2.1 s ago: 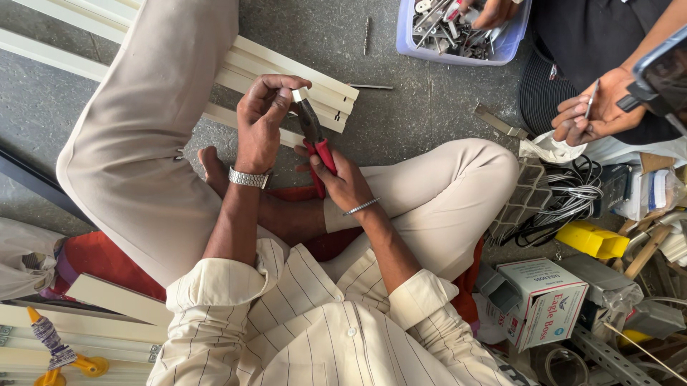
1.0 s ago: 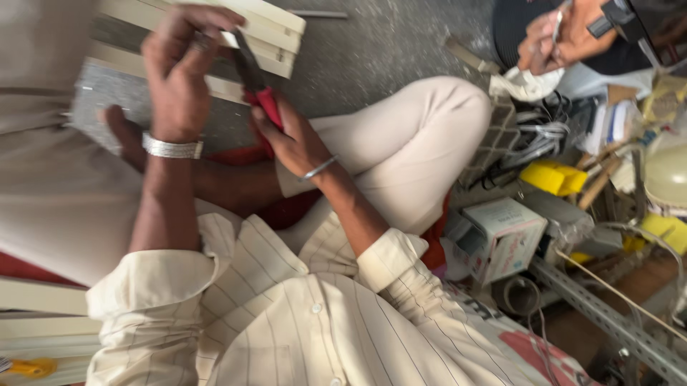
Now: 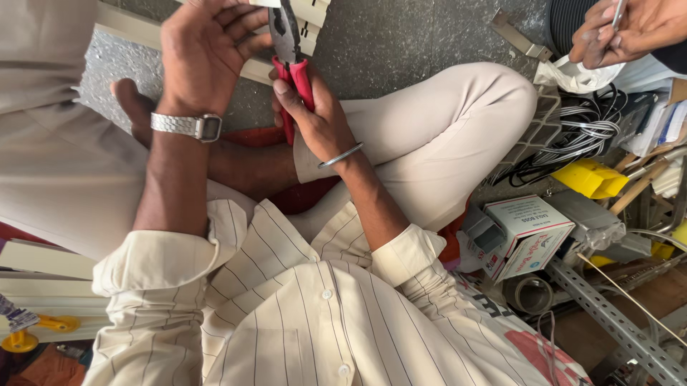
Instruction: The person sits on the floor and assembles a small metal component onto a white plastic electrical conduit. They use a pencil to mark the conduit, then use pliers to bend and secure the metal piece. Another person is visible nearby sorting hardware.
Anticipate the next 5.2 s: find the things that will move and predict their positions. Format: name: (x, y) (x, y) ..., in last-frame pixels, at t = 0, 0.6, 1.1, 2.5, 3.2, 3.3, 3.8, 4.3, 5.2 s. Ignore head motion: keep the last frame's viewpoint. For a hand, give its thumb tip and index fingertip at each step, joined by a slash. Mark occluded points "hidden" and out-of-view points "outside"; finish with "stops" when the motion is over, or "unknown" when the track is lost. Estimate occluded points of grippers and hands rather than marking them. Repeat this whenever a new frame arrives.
red-handled pliers: (291, 64) (286, 65) (289, 65) (442, 187) (295, 40) (298, 35) (300, 31) stops
small white plastic piece with metal clip: (265, 3) outside hidden (461, 143) outside outside outside outside outside
left hand: outside (161, 0)/(217, 6) (164, 3)/(214, 10) (442, 119)/(456, 127) outside outside outside outside outside
right hand: (281, 86)/(275, 79) (274, 87)/(267, 77) (273, 87)/(269, 82) (425, 193)/(423, 188) (273, 65)/(274, 60) (274, 61)/(277, 59) (279, 57)/(283, 54) (278, 56)/(279, 53) (273, 59)/(278, 51)

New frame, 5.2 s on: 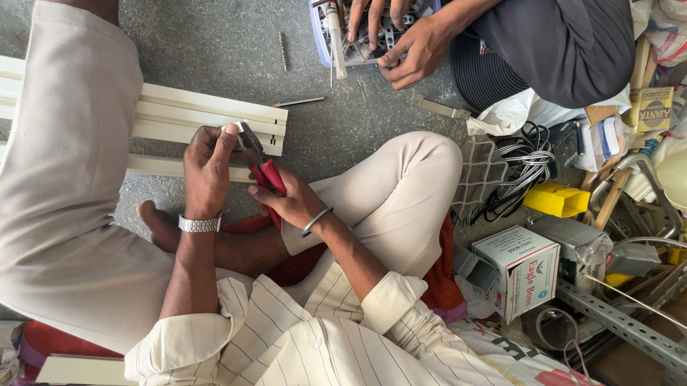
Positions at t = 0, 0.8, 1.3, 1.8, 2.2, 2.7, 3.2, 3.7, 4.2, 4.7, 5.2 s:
left hand: (230, 128)/(235, 138) (229, 130)/(223, 132) (196, 129)/(228, 126) (205, 131)/(226, 130) (212, 132)/(229, 131) (222, 132)/(227, 137) (225, 131)/(226, 124) (222, 132)/(231, 119) (206, 124)/(227, 122) stops
right hand: (247, 190)/(252, 181) (251, 192)/(254, 181) (252, 188)/(257, 177) (251, 189)/(256, 177) (251, 191)/(254, 179) (251, 193)/(260, 183) (251, 194)/(258, 183) (253, 193)/(260, 179) (254, 188)/(261, 175) stops

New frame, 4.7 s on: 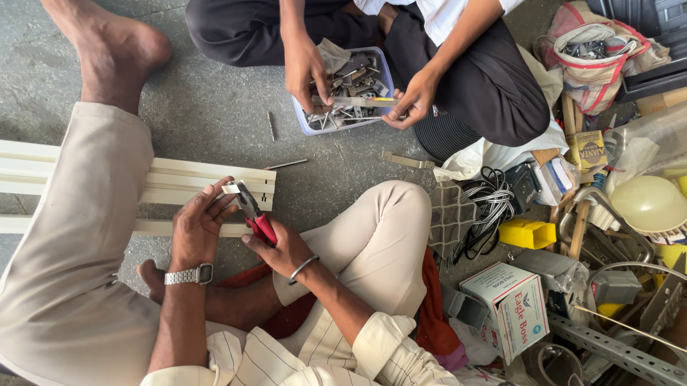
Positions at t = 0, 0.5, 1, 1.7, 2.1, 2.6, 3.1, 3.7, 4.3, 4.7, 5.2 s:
red-handled pliers: (257, 219) (256, 220) (254, 221) (255, 220) (256, 223) (253, 229) (253, 226) (253, 228) (252, 231) (250, 234) (247, 236)
small white plastic piece with metal clip: (230, 189) (228, 190) (227, 191) (229, 190) (228, 193) (225, 199) (224, 197) (224, 199) (225, 205) (223, 208) hidden
left hand: (206, 191)/(220, 186) (204, 191)/(217, 187) (207, 188)/(220, 189) (223, 192)/(235, 180) (212, 193)/(222, 182) (209, 197)/(223, 194) (209, 193)/(222, 192) (211, 194)/(221, 194) (212, 199)/(219, 201) (210, 201)/(218, 202) unknown
right hand: (243, 240)/(250, 230) (245, 238)/(252, 227) (243, 240)/(251, 227) (243, 239)/(254, 226) (243, 238)/(253, 223) (244, 247)/(251, 231) (242, 248)/(250, 231) (241, 250)/(249, 231) (241, 256)/(248, 236) stops

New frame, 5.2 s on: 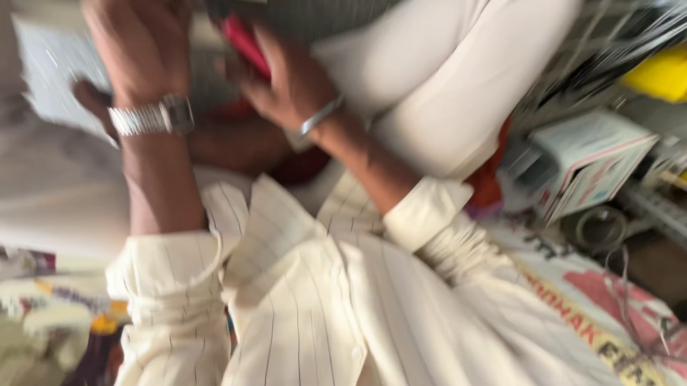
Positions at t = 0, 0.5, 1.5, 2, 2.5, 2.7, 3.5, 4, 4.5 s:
red-handled pliers: (234, 29) (244, 41) (225, 20) (227, 19) outside outside (225, 10) stops
right hand: (224, 73)/(239, 35) (212, 59)/(233, 35) (208, 60)/(226, 4) (209, 61)/(229, 25) (205, 47)/(232, 20) (207, 45)/(226, 4) (207, 55)/(228, 23) stops

